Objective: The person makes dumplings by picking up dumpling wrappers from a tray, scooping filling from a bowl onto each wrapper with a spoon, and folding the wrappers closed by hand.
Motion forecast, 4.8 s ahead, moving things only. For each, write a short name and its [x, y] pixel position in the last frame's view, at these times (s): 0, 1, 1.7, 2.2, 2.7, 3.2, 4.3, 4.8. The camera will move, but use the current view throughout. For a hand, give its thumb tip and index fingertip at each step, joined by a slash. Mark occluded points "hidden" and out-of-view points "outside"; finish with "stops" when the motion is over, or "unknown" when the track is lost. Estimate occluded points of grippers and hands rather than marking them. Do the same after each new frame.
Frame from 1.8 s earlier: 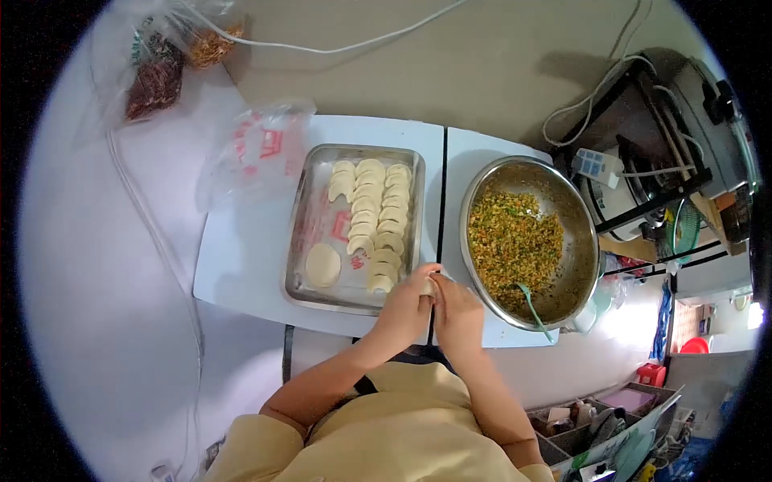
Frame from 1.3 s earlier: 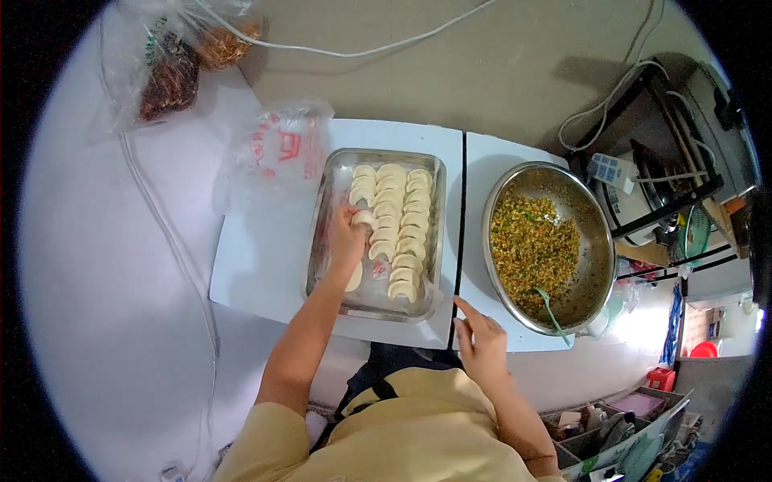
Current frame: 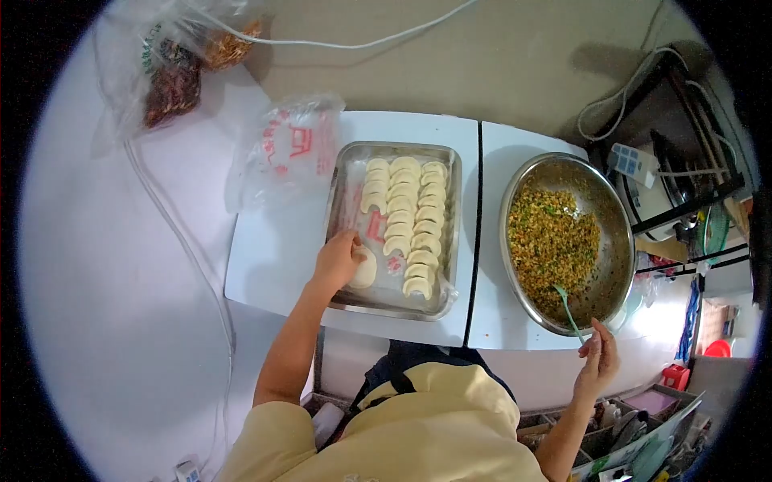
round dumpling wrapper: [361, 268] [416, 278] [538, 300] [548, 294] [553, 288] [588, 283] [598, 300] [578, 292]
mint green plastic spoon: [571, 313] [578, 314] [608, 308] [589, 325] [585, 315] [600, 318] [618, 308] [616, 316]
left hand: [363, 257]/[356, 246] [377, 267]/[385, 255] [500, 279]/[509, 276] [511, 276]/[518, 270] [516, 269]/[527, 263] [562, 261]/[576, 257] [573, 267]/[586, 278] [552, 266]/[561, 271]
right hand: [597, 335]/[594, 321] [576, 338]/[578, 318] [611, 321]/[610, 315] [593, 333]/[590, 326] [606, 325]/[593, 321] [591, 345]/[599, 327] [645, 323]/[633, 315] [632, 325]/[624, 321]

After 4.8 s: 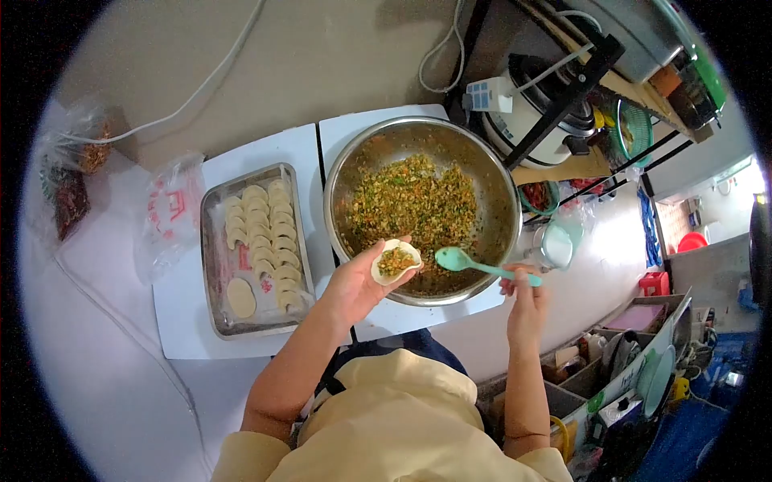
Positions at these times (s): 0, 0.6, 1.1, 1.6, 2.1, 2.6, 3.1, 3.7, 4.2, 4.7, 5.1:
round dumpling wrapper: [396, 263] [373, 253] [391, 270] [408, 267] [410, 282] [413, 280] [415, 282] [412, 276] [426, 286] [439, 300] [442, 301]
mint green plastic spoon: [486, 269] [442, 281] [481, 271] [471, 291] [473, 287] [468, 293] [478, 290] [453, 280] [460, 282] stops
left hand: [380, 241]/[404, 241] [358, 240]/[377, 230] [376, 253]/[398, 245] [391, 246]/[418, 239] [402, 259]/[428, 258] [399, 259]/[426, 255] [403, 262]/[426, 261] [403, 258]/[427, 252] [415, 260]/[444, 259] [445, 327]/[454, 270] [446, 321]/[460, 278]
right hand: [521, 271]/[509, 269] [459, 285]/[453, 280] [517, 282]/[503, 276] [497, 328]/[492, 311] [530, 290]/[513, 286] [513, 302]/[495, 297] [500, 316]/[495, 301] [458, 302]/[457, 286] [439, 313]/[444, 300] [447, 313]/[455, 293] [447, 314]/[452, 298]

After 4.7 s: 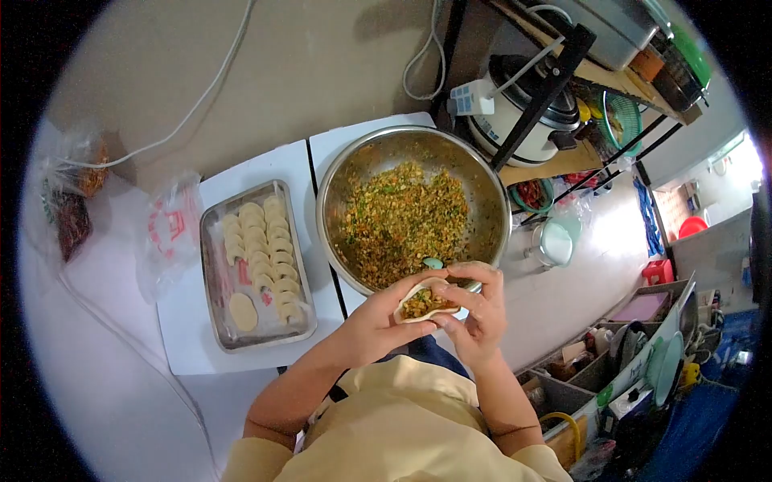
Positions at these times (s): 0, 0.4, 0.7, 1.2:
round dumpling wrapper: [426, 301] [428, 301] [426, 295] [436, 286]
left hand: [434, 327]/[440, 271] [434, 321]/[446, 279] [436, 315]/[446, 276] [426, 291]/[438, 270]
right hand: [435, 313]/[440, 293] [435, 314]/[437, 298] [436, 304]/[444, 292] [444, 303]/[458, 285]

